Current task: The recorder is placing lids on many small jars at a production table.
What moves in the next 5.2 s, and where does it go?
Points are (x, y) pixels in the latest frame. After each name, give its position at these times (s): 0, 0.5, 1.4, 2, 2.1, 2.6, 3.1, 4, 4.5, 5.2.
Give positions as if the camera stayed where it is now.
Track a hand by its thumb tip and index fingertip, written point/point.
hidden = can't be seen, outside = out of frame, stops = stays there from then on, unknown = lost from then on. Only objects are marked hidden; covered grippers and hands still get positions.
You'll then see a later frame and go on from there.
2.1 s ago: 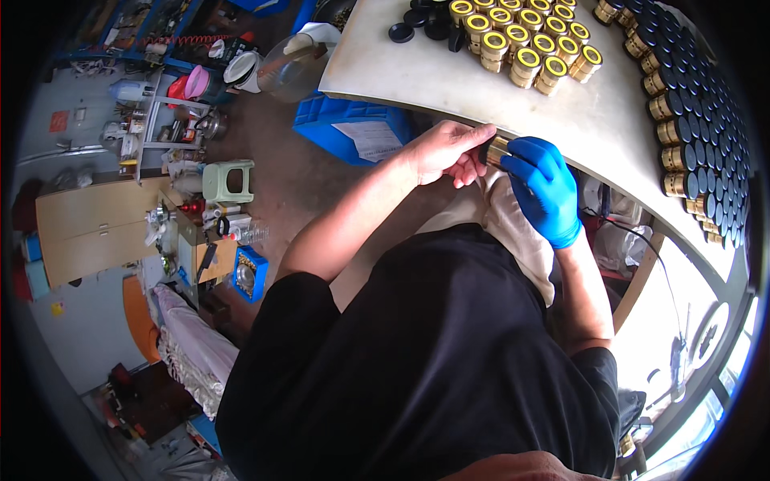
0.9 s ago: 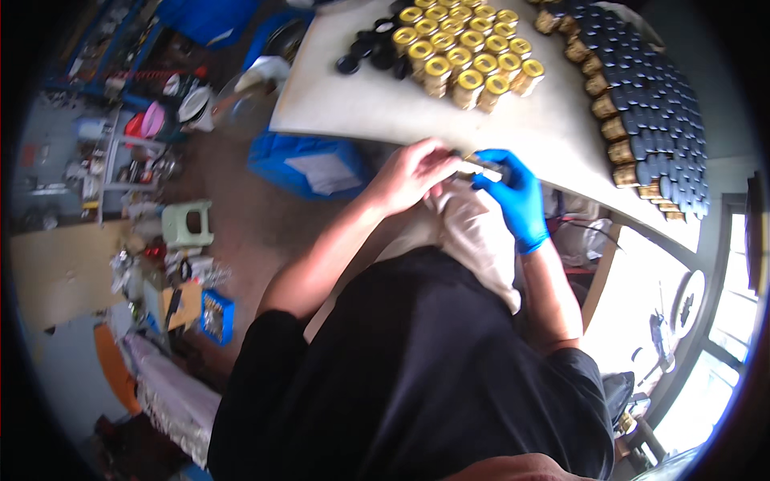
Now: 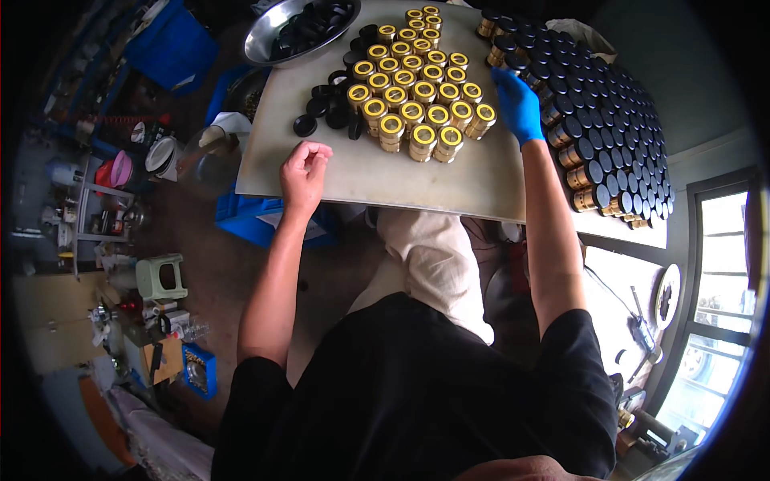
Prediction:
small gold jar: (503, 77) (497, 50) hidden hidden hidden hidden hidden hidden hidden hidden
small gold jar: (480, 120) (480, 120) (477, 185) (423, 211) (424, 212) (421, 216) (422, 221) (442, 206) (469, 198) (442, 204)
black round lid: (304, 125) (304, 125) (316, 155) (400, 205) (402, 205) (400, 211) (400, 219) (424, 194) (466, 188) (469, 207)
black round lid: (356, 126) (356, 126) (356, 126) (356, 126) (356, 126) (356, 126) (356, 126) (356, 126) (350, 132) (416, 200)
left hand: (321, 154)/(326, 152) (321, 156)/(325, 153) (322, 164)/(310, 149) (397, 215)/(401, 190) (398, 216)/(403, 192) (398, 220)/(402, 197) (400, 222)/(405, 213) (377, 193)/(376, 155) (364, 163)/(355, 150) (413, 213)/(418, 184)
right hand: (501, 85)/(495, 69) (493, 65)/(497, 47) (477, 192)/(483, 169) (424, 221)/(425, 191) (423, 222)/(425, 194) (417, 225)/(416, 206) (423, 224)/(423, 204) (439, 212)/(446, 178) (457, 199)/(467, 170) (443, 214)/(447, 185)

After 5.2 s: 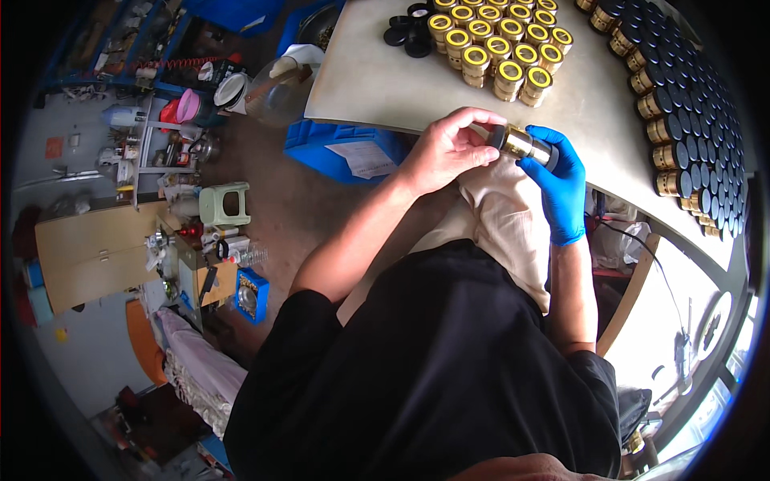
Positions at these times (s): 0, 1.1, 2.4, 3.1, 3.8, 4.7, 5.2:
small gold jar: (526, 146) (518, 159) (532, 153) hidden hidden hidden hidden
small gold jar: (535, 85) (535, 85) (535, 85) (535, 85) (534, 87) (535, 147) (513, 150)
black round lid: (395, 36) (395, 36) (395, 36) (395, 36) hidden (431, 110) (487, 139)
left hand: (493, 152)/(500, 123) (490, 157)/(497, 134) (480, 166)/(499, 118) (392, 79)/(396, 65) (427, 89)/(418, 51) (429, 121)/(425, 106) (483, 152)/(493, 122)
right hand: (524, 160)/(532, 129) (517, 170)/(523, 144) (528, 166)/(536, 138) (593, 65)/(596, 57) (526, 106)/(542, 83) (529, 159)/(540, 129) (510, 165)/(515, 130)

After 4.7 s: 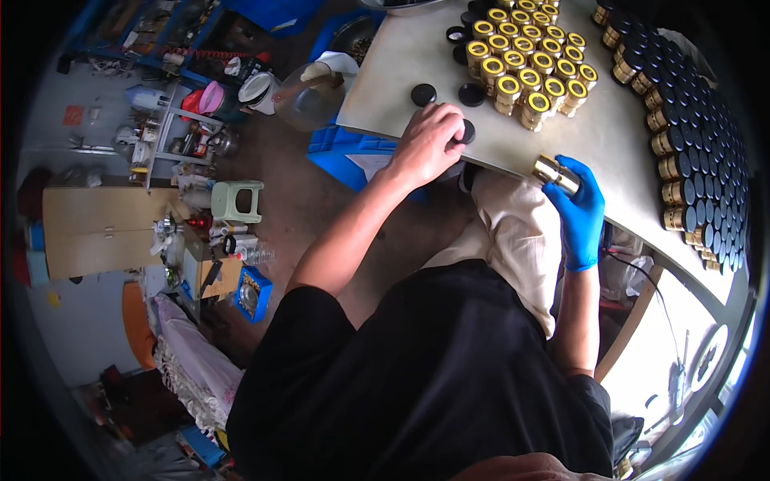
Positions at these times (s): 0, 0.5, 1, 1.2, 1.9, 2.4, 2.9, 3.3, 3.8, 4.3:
small gold jar: (557, 176) (538, 176) (530, 179) (530, 177) (559, 162) (551, 168) (537, 176) (534, 179) (532, 184) (538, 181)
black round lid: (463, 131) (513, 164) (510, 169) (506, 166) (554, 151) (567, 174) (559, 188) (556, 191) (555, 192) (562, 192)
black round lid: (472, 94) (472, 94) (472, 94) (472, 94) (475, 94) (466, 127) (517, 166) (515, 172) (511, 180) (516, 176)
left hand: (458, 141)/(457, 127) (508, 175)/(519, 148) (498, 177)/(517, 166) (500, 179)/(515, 148) (480, 110)/(470, 75) (458, 141)/(461, 114) (510, 177)/(523, 149) (509, 177)/(519, 154) (505, 175)/(513, 174) (498, 183)/(510, 139)
right hand: (548, 186)/(561, 159) (531, 190)/(538, 158) (530, 181)/(525, 169) (526, 181)/(524, 168) (551, 171)/(567, 136) (539, 180)/(556, 162) (531, 189)/(542, 162) (527, 191)/(536, 166) (528, 193)/(536, 170) (534, 192)/(542, 169)

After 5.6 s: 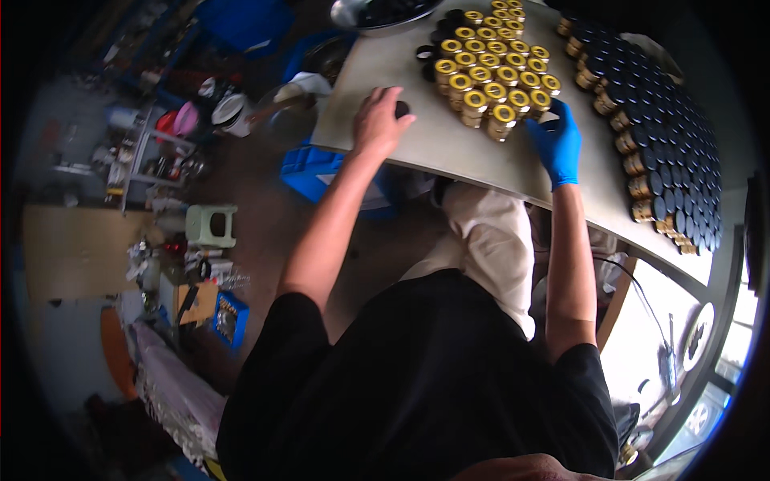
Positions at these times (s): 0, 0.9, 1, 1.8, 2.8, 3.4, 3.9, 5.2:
small gold jar: (538, 106) (500, 183) (500, 183) (489, 192) (497, 193) (490, 190) (530, 162) (505, 187)
black round lid: (399, 109) (476, 175) (477, 175) (467, 182) (474, 189) (469, 186) (530, 152) (528, 196)
black round lid: hidden hidden hidden hidden hidden hidden (426, 72) (479, 180)
left hand: (410, 117)/(397, 89) (474, 184)/(483, 159) (475, 185)/(483, 160) (466, 179)/(472, 183) (467, 192)/(477, 183) (470, 193)/(476, 167) (424, 79)/(429, 52) (477, 195)/(484, 166)
right hand: (530, 119)/(545, 102) (495, 195)/(501, 170) (494, 195)/(501, 171) (491, 203)/(494, 177) (489, 200)/(492, 181) (487, 200)/(491, 175) (525, 172)/(541, 136) (501, 201)/(508, 170)

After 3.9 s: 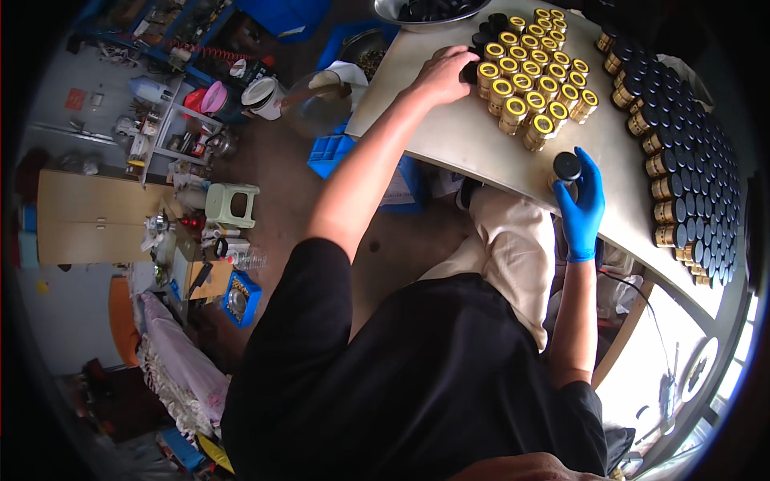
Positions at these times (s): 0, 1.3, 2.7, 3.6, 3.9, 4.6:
small gold jar: (565, 176) (538, 196) (531, 208) (527, 210) (520, 205) (519, 205)
black round lid: (567, 165) (560, 209) (552, 219) (550, 219) hidden hidden
black round lid: (469, 72) (515, 187) (510, 197) (509, 201) (508, 191) (501, 198)
left hand: (466, 79)/(473, 53) (511, 202)/(521, 173) (512, 200)/(519, 194) (500, 215)/(524, 193) (499, 208)/(520, 198) (495, 212)/(512, 186)
right hand: (559, 184)/(578, 150) (533, 210)/(543, 181) (525, 214)/(534, 193) (532, 209)/(528, 201) (533, 204)/(523, 200) (524, 207)/(519, 197)

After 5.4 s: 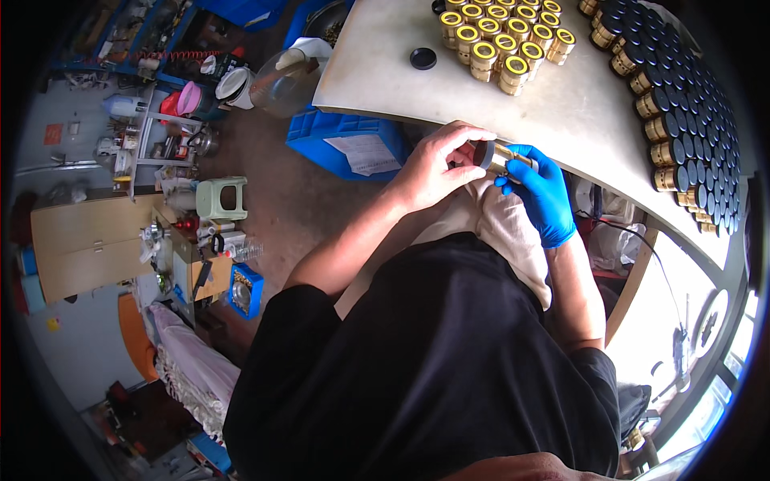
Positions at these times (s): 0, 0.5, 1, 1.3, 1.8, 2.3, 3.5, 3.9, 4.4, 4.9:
small gold jar: (513, 75) (513, 75) (513, 75) (513, 75) (513, 75) (513, 75) (513, 75) (510, 83) (509, 120) (507, 131)
black round lid: (422, 58) (422, 58) (422, 58) (422, 58) (422, 58) (422, 58) (422, 58) (431, 67) (459, 111) (480, 123)
left hand: (482, 166)/(492, 138) (484, 168)/(492, 145) (483, 165)/(491, 140) (484, 144)/(484, 165) (486, 169)/(502, 148) (486, 157)/(492, 135) (414, 81)/(404, 59) (433, 77)/(430, 51) (456, 128)/(459, 99) (479, 137)/(488, 107)
right hand: (508, 165)/(506, 151) (508, 170)/(505, 157) (504, 177)/(512, 149) (505, 185)/(505, 165) (515, 165)/(510, 153) (506, 170)/(516, 143) (542, 97)/(550, 79) (499, 90)/(518, 68) (504, 135)/(510, 105) (501, 147)/(506, 116)

